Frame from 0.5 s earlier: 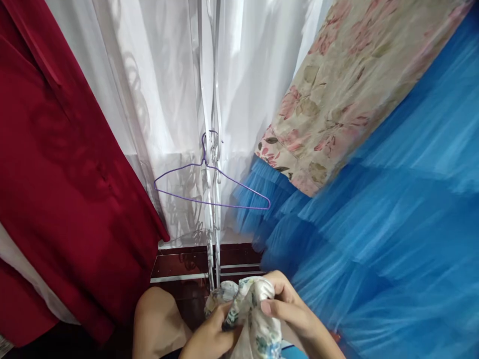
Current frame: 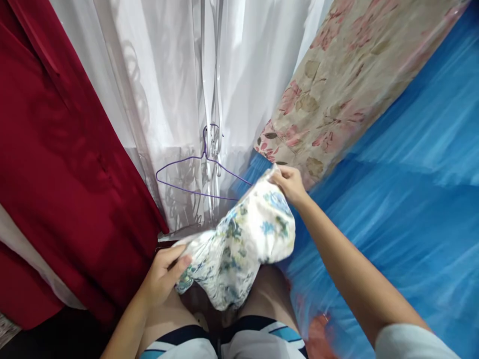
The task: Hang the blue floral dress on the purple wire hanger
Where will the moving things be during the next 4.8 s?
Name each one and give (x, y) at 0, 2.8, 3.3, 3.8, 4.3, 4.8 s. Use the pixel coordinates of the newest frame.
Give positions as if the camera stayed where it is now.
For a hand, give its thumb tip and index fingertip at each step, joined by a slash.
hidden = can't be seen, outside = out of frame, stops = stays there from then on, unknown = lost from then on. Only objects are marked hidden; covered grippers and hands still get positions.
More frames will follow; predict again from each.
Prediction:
blue floral dress: (236, 244) (217, 254) (207, 239) (215, 248) (214, 245) (225, 236)
purple wire hanger: (207, 176) (234, 201) (220, 181) (223, 176) stops
right hand: (267, 178)/(277, 185) (269, 236)/(269, 218) (262, 205)/(259, 177) (237, 273)/(231, 273) (227, 264)/(228, 280) (218, 284)/(223, 299)

